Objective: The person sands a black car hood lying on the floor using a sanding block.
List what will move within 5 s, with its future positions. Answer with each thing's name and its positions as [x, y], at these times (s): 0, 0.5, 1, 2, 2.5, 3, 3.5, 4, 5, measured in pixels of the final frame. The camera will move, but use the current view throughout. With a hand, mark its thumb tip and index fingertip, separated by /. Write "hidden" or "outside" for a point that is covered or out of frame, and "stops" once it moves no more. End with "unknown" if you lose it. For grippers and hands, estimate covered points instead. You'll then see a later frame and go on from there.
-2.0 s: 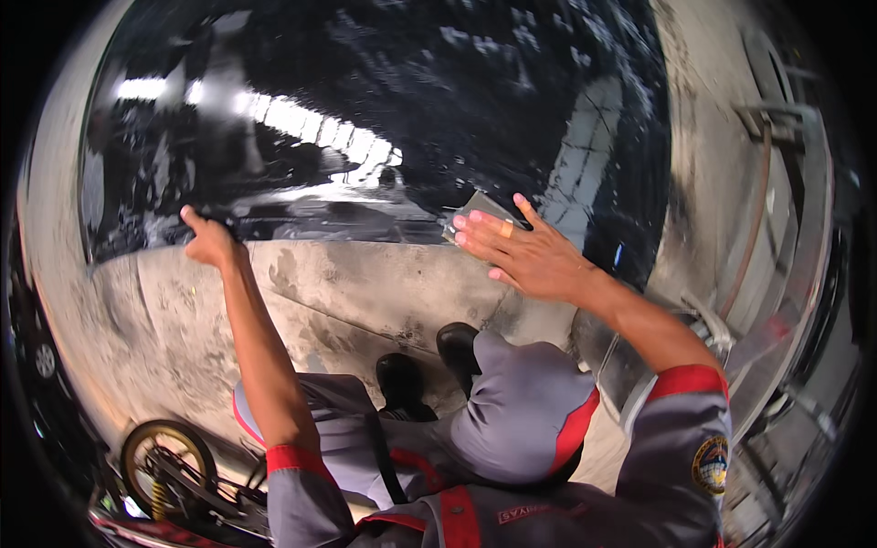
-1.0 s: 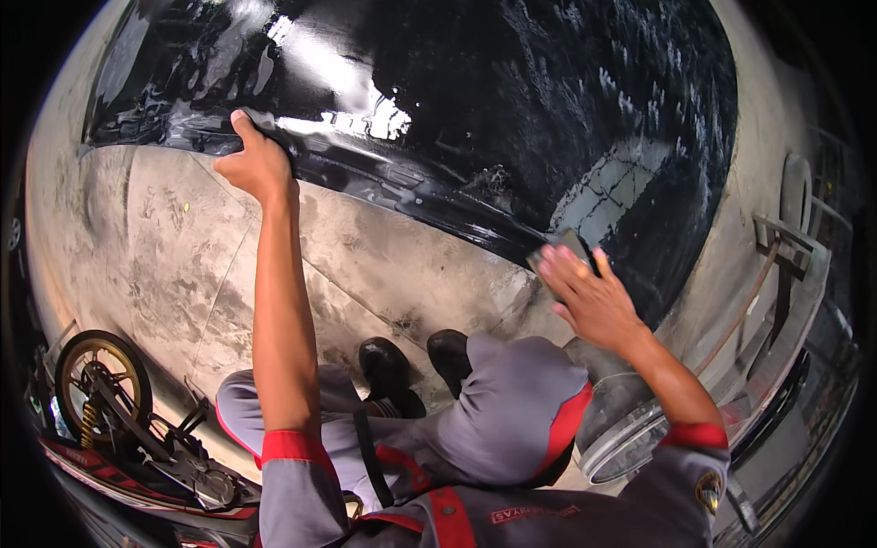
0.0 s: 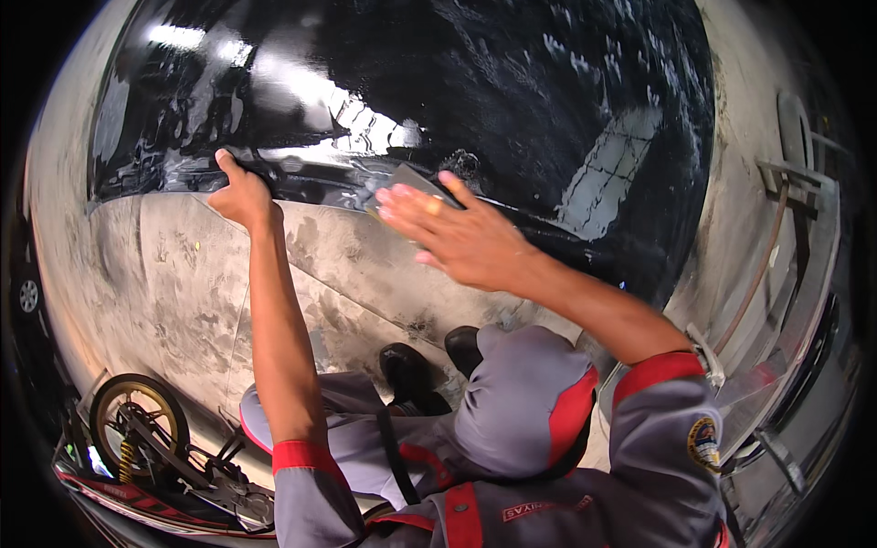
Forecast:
gray sanding block: [411, 195] [497, 212] [618, 267] [507, 174] [591, 233] [579, 213] [529, 191] [558, 213] [637, 282]
black car hood: [418, 66] [421, 72] [437, 78] [442, 65] [442, 79] [455, 80] [457, 84] [463, 69] [473, 67]
right hand: [429, 260]/[394, 212] [506, 270]/[480, 224] [601, 302]/[592, 260] [517, 228]/[492, 180] [591, 279]/[580, 236] [572, 261]/[560, 217] [538, 254]/[526, 205] [550, 259]/[555, 212] [621, 313]/[633, 278]

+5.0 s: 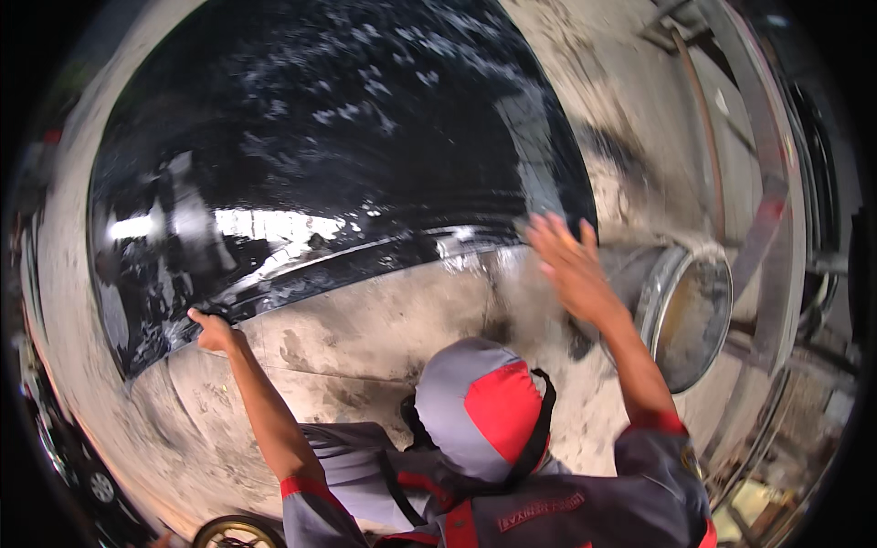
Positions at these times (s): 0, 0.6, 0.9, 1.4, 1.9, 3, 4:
black car hood: [336, 151] [311, 136] [301, 139] [285, 158] [237, 190] [156, 275] [279, 206]
left hand: [192, 306]/[216, 323] [192, 316]/[215, 329] [192, 317]/[211, 330] [202, 315]/[224, 314] [167, 341]/[185, 334] [147, 342]/[155, 340] [137, 364]/[153, 359]
right hand: [548, 267]/[534, 231] [610, 286]/[612, 284] [592, 289]/[594, 288] [594, 316]/[596, 314] [610, 334]/[611, 328] [595, 423]/[605, 405] [492, 465]/[503, 458]

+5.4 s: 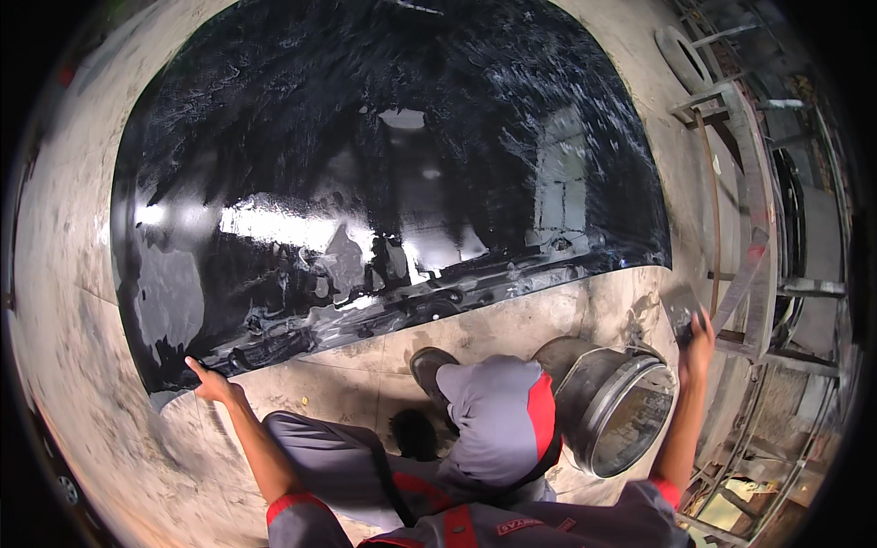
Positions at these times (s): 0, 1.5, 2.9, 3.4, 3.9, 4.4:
gray sanding block: [684, 312] [438, 83] [425, 31] [414, 35] [374, 99] [391, 70]
black car hood: [384, 164] [371, 159] [361, 145] [360, 147] [341, 156] [353, 150]
left hand: [188, 355]/[205, 368] [190, 378]/[213, 379] [199, 373]/[217, 370] [201, 369]/[218, 368] [197, 380]/[215, 378] [194, 378]/[214, 373]
right hand: [692, 315]/[690, 301] [405, 119]/[435, 70] [383, 79]/[413, 35] [374, 74]/[406, 33] [348, 145]/[367, 84] [372, 120]/[389, 68]

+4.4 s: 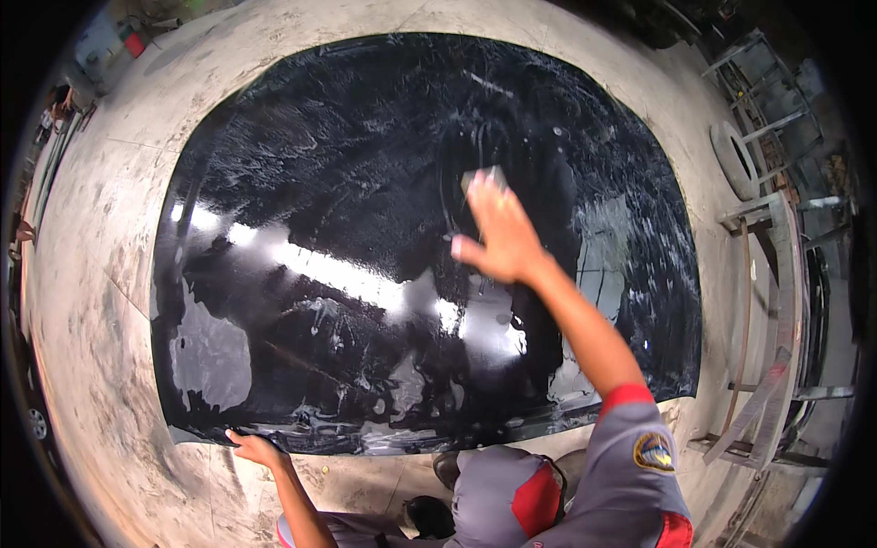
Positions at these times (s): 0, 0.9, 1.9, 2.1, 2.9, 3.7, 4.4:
gray sanding block: [485, 188] [590, 160] [575, 241] [601, 166] [540, 159] [491, 148] [461, 191]
black car hood: [425, 244] [430, 241] [424, 246] [437, 242] [434, 246] [407, 245] [404, 241]
right hand: [459, 240]/[483, 182] [549, 183]/[580, 152] [540, 266]/[571, 221] [561, 178]/[595, 153] [497, 192]/[532, 151] [447, 186]/[480, 140] [432, 256]/[458, 191]

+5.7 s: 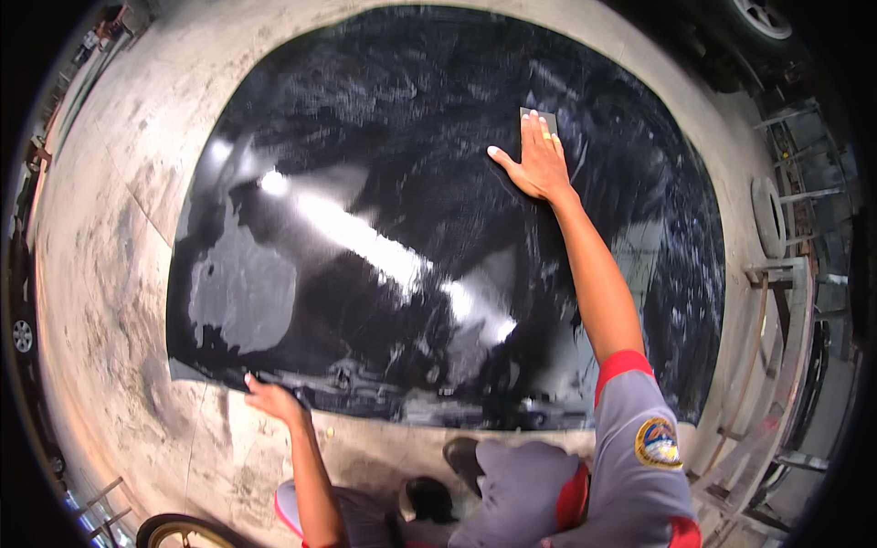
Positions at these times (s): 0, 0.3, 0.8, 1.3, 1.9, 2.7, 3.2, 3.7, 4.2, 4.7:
gray sanding block: [539, 127] [515, 143] [526, 121] [482, 186] [526, 109] [487, 122] [519, 162] [472, 189] [516, 158] [493, 165]
black car hood: [445, 219] [439, 216] [446, 217] [429, 218] [443, 214] [446, 217] [428, 222] [429, 222] [420, 203] [377, 220]
left hand: [245, 372]/[257, 377] [243, 378]/[256, 383] [245, 375]/[259, 378] [239, 384]/[251, 387] [249, 377]/[258, 381] [245, 375]/[257, 380] [242, 380]/[254, 386] [241, 380]/[254, 386] [253, 360]/[252, 380] [261, 363]/[259, 376]
right hand: [493, 161]/[530, 122] [478, 199]/[507, 144] [485, 160]/[519, 116] [458, 232]/[483, 167] [482, 153]/[512, 108] [451, 174]/[477, 119] [489, 205]/[519, 151] [449, 229]/[469, 163] [480, 227]/[496, 166] [474, 227]/[487, 172]

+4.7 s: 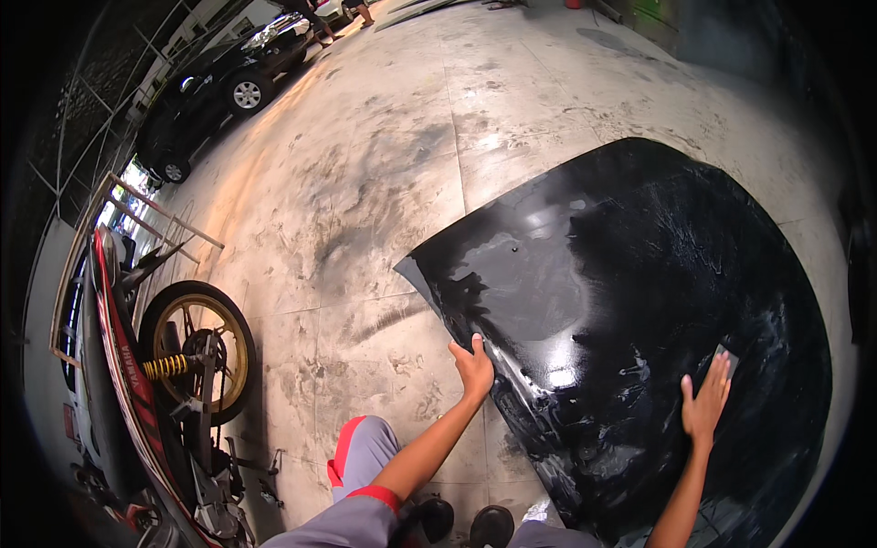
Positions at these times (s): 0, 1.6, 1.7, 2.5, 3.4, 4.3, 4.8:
gray sanding block: [724, 366] [719, 400] [699, 415] [657, 422] [693, 489] [727, 500] [758, 497]
black car hood: [637, 336] [654, 376] [647, 376] [651, 381] [650, 354] [675, 397] [673, 410]
left hand: [477, 335]/[457, 339] [465, 330]/[457, 339] [461, 331]/[453, 340] [453, 326]/[447, 337] [463, 334]/[448, 338] [460, 319]/[452, 331] [455, 314]/[449, 326]
right hand: [681, 394]/[716, 367] [669, 415]/[714, 396] [648, 430]/[696, 408] [601, 448]/[650, 417] [654, 498]/[697, 478] [690, 499]/[729, 492] [745, 478]/[769, 483]

